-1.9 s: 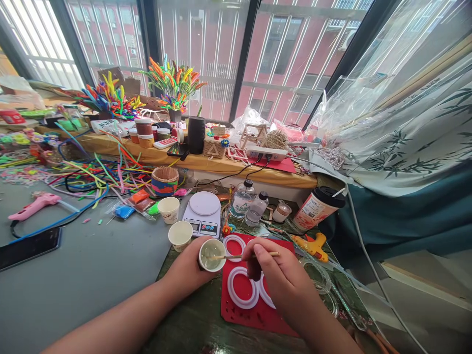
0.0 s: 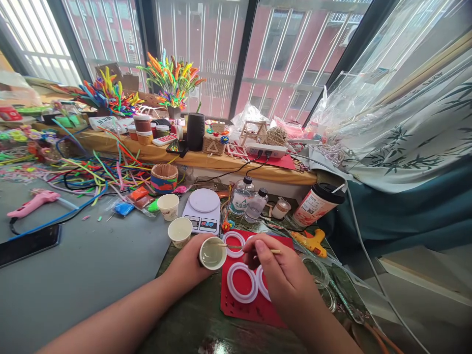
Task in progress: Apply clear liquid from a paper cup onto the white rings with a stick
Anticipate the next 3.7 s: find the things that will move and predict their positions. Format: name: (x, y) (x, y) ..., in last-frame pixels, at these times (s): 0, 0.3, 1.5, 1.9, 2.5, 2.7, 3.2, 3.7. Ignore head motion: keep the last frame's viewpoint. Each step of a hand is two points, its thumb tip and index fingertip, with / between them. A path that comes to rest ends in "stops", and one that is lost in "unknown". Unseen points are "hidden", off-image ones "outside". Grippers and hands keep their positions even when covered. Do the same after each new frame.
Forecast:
thin wooden stick: (249, 249) (249, 253) (250, 255) (255, 251) (248, 257) (247, 256) (247, 259) (251, 251)
right hand: (253, 240)/(245, 260) (253, 242)/(244, 264) (257, 239)/(246, 261) (263, 233)/(250, 253) (257, 239)/(247, 259) (255, 243)/(244, 263) stops

